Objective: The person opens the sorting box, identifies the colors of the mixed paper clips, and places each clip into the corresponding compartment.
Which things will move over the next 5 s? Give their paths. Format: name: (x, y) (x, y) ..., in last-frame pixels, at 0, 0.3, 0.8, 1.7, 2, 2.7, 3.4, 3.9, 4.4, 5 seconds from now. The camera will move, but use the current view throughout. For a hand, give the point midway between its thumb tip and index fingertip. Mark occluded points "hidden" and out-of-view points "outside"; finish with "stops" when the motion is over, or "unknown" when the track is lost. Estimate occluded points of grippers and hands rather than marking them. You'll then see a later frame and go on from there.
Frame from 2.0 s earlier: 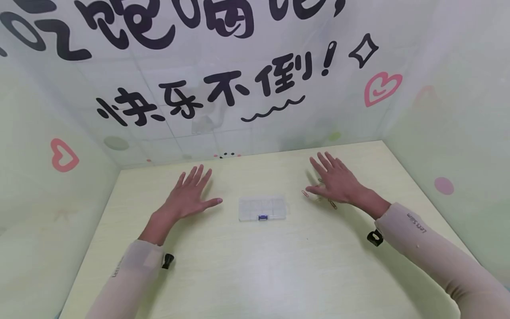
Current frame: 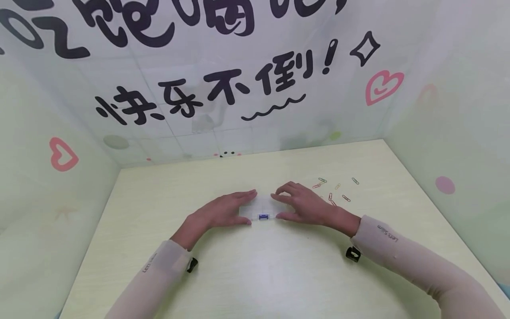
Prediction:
right hand: (267, 207) (264, 211) (261, 215) (261, 217) (261, 217) (260, 216) (261, 216) (260, 223) (263, 216) (272, 204)

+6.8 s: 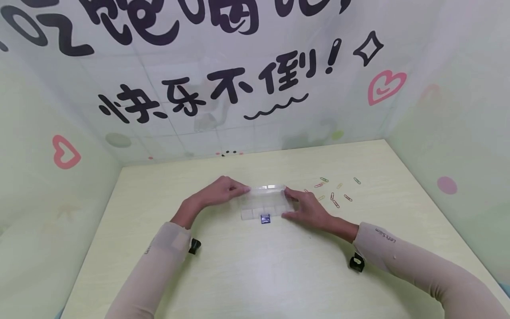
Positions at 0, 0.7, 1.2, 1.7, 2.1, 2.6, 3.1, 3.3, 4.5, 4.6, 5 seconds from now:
left hand: (239, 194) (239, 172) (237, 178) (238, 197) stops
right hand: (276, 202) (275, 203) (274, 203) (273, 202) (274, 202) (277, 202) (288, 192) (294, 188) (298, 192) stops

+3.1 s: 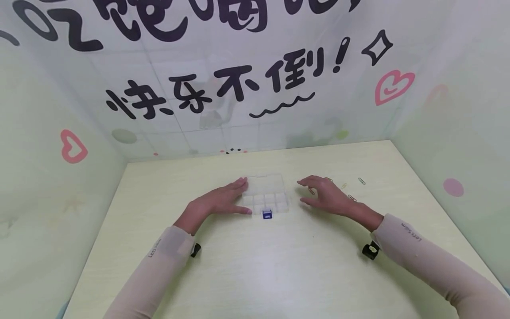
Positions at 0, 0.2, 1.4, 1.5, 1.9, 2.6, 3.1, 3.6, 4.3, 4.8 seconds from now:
pink paper clip: hidden hidden (310, 190) (310, 190) (310, 190) (309, 191) (308, 192) (306, 192) (290, 190) (283, 193)
right hand: (292, 191) (299, 188) (302, 191) (302, 191) (303, 190) (301, 193) (302, 193) (300, 192) (284, 191) (277, 192)

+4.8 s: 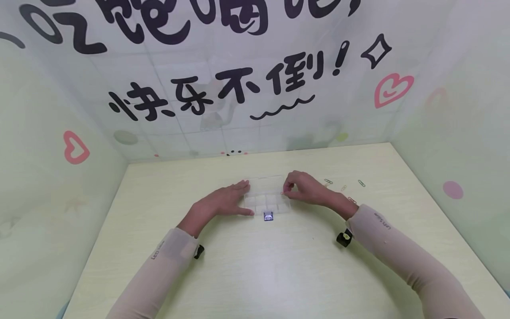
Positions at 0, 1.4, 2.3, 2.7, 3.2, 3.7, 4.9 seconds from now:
pink paper clip: hidden hidden (323, 186) (322, 186) (321, 186) (321, 187) (301, 187)
right hand: (278, 194) (299, 188) (316, 187) (315, 188) (314, 189) (314, 189) (296, 187)

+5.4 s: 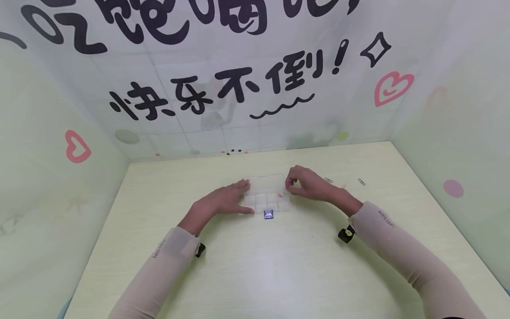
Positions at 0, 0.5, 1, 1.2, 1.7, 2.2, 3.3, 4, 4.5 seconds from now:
right hand: (281, 189) (273, 195) (274, 194) (279, 191) (293, 190) (308, 191) (318, 198) (317, 199) (314, 197)

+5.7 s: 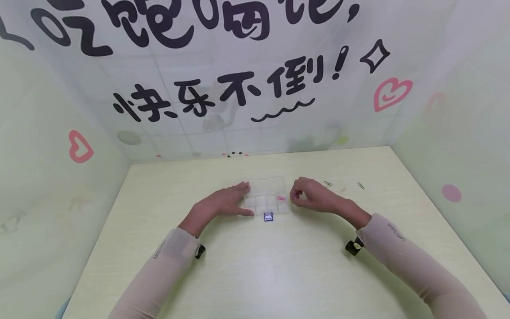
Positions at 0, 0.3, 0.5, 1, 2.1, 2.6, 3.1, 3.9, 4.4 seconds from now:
right hand: (286, 201) (280, 203) (278, 204) (277, 202) (297, 192) (308, 190) (317, 189) stops

